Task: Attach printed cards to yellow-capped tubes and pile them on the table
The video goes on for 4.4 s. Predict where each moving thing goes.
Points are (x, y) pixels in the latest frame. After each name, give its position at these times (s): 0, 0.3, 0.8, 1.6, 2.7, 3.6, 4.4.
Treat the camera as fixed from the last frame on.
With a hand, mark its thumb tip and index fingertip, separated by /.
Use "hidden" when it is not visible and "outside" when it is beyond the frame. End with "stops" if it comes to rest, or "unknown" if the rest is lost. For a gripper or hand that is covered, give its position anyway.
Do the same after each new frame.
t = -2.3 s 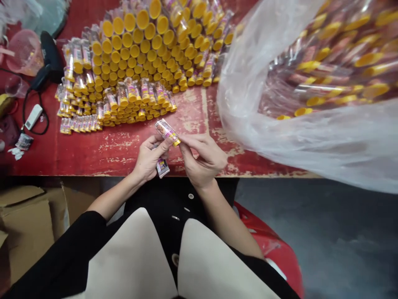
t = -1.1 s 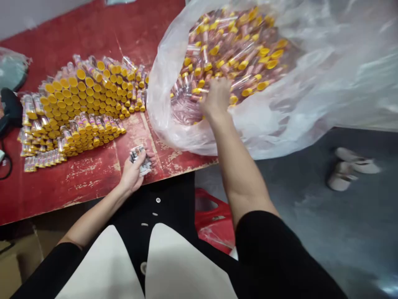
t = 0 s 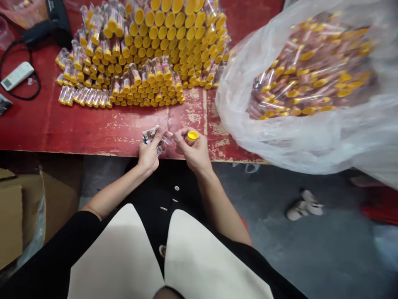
stack of printed cards: (154, 140) (140, 146) (144, 155) (180, 148) (196, 149) (187, 146) (187, 149)
yellow-capped tube: (192, 138) (182, 137) (166, 146) (223, 148) (221, 156) (205, 154) (203, 150)
left hand: (165, 127)/(159, 134) (146, 130)/(145, 138) (147, 141)/(147, 143) (187, 135)/(185, 141) (216, 146)/(203, 147) (203, 143)/(191, 144) (204, 142)/(192, 145)
right hand: (175, 135)/(177, 138) (180, 138)/(179, 133) (169, 153)/(170, 141) (220, 154)/(230, 145) (220, 163)/(230, 154) (208, 165)/(207, 152) (208, 160)/(208, 145)

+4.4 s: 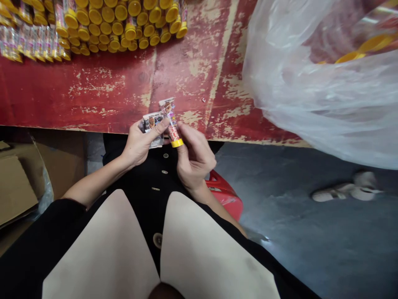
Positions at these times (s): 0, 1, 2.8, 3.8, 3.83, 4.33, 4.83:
stack of printed cards: (153, 129) (149, 134) (78, 125) (146, 103) (151, 100) (157, 105) (145, 111)
yellow-capped tube: (173, 130) (165, 122) hidden hidden hidden hidden hidden
left hand: (173, 120)/(165, 121) (166, 126)/(154, 103) (67, 109)/(63, 102) (164, 90)/(158, 87) (168, 87)/(162, 85) (174, 86)/(167, 87) (156, 81)/(153, 98)
right hand: (180, 144)/(180, 125) (175, 137)/(179, 123) (44, 49)/(48, 54) outside outside (178, 97)/(184, 107) (190, 116)/(186, 101)

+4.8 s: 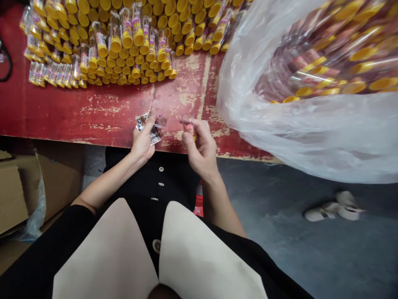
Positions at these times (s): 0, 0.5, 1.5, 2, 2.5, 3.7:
stack of printed cards: (147, 129) (152, 134) (111, 122) (14, 57) (128, 121) (141, 134)
yellow-capped tube: (190, 130) (176, 138) (125, 115) hidden hidden hidden
left hand: (157, 107)/(154, 119) (169, 122)/(165, 125) (115, 106)/(106, 103) (32, 50)/(39, 50) (133, 105)/(132, 107) (149, 111)/(149, 124)
right hand: (184, 134)/(180, 123) (182, 152)/(181, 131) (173, 148)/(176, 135) (271, 100)/(268, 87) (283, 57)/(280, 58) (170, 123)/(167, 121)

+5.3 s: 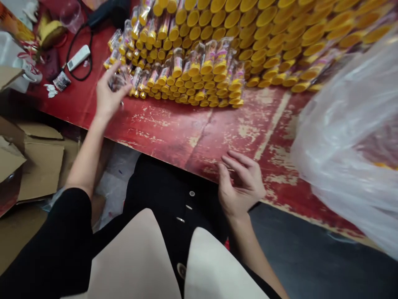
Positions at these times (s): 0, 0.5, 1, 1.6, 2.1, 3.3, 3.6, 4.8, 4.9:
stack of printed cards: (118, 81) (117, 83) (200, 134) (193, 138) (188, 135) (191, 155) (186, 154) (182, 147) (188, 147)
yellow-capped tube: hidden hidden hidden (240, 155) (232, 163) (212, 152) (205, 149) hidden hidden
left hand: (134, 89)/(124, 67) (137, 73)/(139, 68) (226, 126)/(211, 122) (215, 133)/(199, 129) (208, 125)/(197, 126) (216, 153)/(202, 129) (208, 150)/(196, 129) (203, 135)/(195, 136) (214, 134)/(202, 136)
right hand: (219, 166)/(223, 157) outside unknown

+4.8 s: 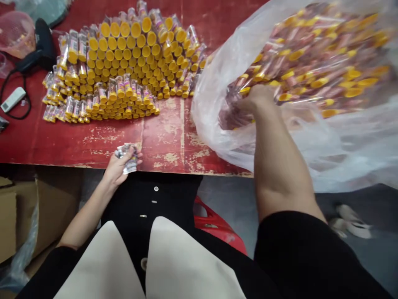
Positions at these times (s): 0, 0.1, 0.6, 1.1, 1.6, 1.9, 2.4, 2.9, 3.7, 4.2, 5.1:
stack of printed cards: (127, 158) (131, 156) (134, 153) (131, 154) (136, 156) (137, 157) (133, 157) (134, 159) (68, 101) (128, 147) (126, 150)
yellow-capped tube: hidden hidden (168, 149) (163, 147) (172, 149) (168, 153) (149, 158) (146, 153) hidden hidden hidden
left hand: (136, 145)/(134, 147) (142, 142)/(138, 145) (144, 142)/(141, 144) (139, 140)/(138, 144) (140, 138)/(140, 144) (142, 138)/(142, 146) (144, 147)/(142, 148) (147, 154)/(142, 149) (67, 92)/(67, 96) (135, 134)/(136, 135) (129, 132)/(133, 142)

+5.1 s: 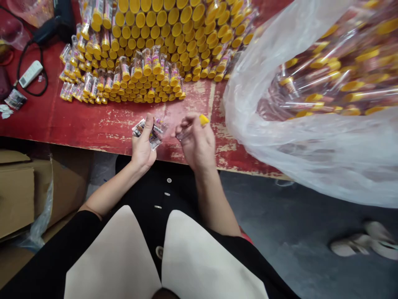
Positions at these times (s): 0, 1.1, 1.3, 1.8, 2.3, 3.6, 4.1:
stack of printed cards: (147, 133) (152, 139) (140, 134) (76, 55) (147, 124) (159, 135) (156, 133)
yellow-capped tube: (193, 128) (168, 134) (154, 125) hidden hidden hidden hidden
yellow-capped tube: hidden hidden hidden hidden hidden (202, 134) (186, 140)
left hand: (154, 111)/(155, 124) (171, 131)/(162, 120) (152, 118)/(142, 109) (90, 57)/(94, 49) (157, 110)/(153, 111) (168, 117)/(168, 117) (174, 119)/(167, 117)
right hand: (193, 123)/(181, 124) (175, 144)/(174, 136) (175, 144)/(178, 132) (273, 106)/(273, 95) unknown

